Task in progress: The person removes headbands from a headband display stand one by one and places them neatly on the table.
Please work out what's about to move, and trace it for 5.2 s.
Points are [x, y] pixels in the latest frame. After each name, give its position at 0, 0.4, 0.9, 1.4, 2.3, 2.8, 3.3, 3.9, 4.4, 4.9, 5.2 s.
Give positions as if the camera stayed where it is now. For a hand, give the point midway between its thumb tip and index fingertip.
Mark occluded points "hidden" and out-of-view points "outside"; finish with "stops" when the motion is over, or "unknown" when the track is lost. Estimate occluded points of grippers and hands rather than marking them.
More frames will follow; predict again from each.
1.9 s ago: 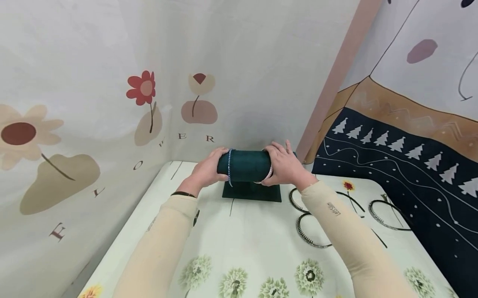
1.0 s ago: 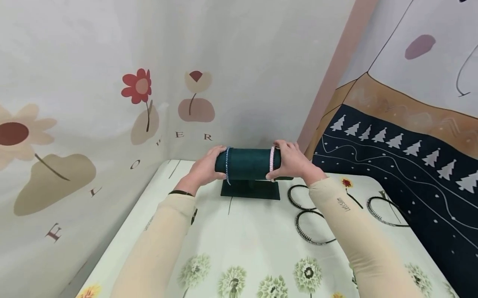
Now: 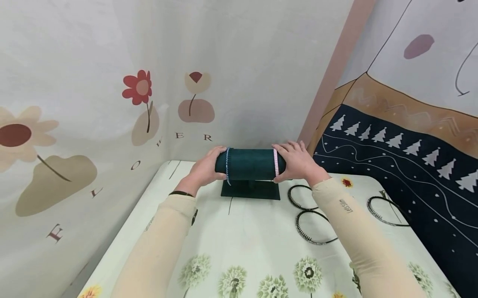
pink toothed headband: [276, 162] [284, 163] [294, 161] [296, 161] [367, 188] [410, 231] [396, 240] [392, 243] [392, 244] [392, 248] [392, 248]
right hand: [267, 162] [275, 162] [283, 162] [285, 164] [358, 190] [407, 233] [397, 244] [394, 250] [393, 248] unknown

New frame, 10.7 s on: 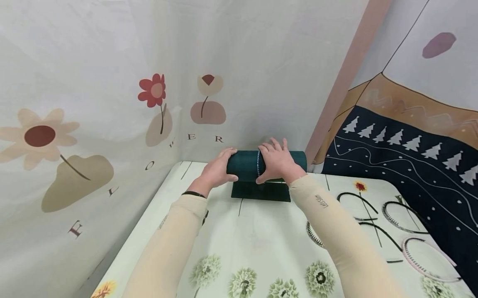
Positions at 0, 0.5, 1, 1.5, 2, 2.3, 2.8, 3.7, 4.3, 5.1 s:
blue toothed headband: [258, 164] [271, 164] [281, 164] [282, 163] [295, 163] [304, 163] [315, 167] [311, 166] [294, 171] [270, 193]
right hand: [251, 163] [264, 164] [273, 163] [274, 163] [287, 164] [296, 162] [307, 168] [305, 167] [292, 174] [267, 197]

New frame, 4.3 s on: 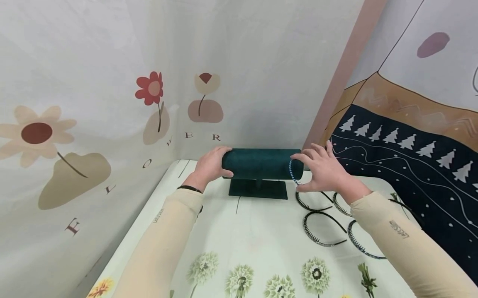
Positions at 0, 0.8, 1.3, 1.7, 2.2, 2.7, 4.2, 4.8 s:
blue toothed headband: [291, 170] [267, 192] [262, 208] [262, 220] [263, 225] stops
right hand: [289, 173] [264, 195] [258, 210] [258, 222] stops

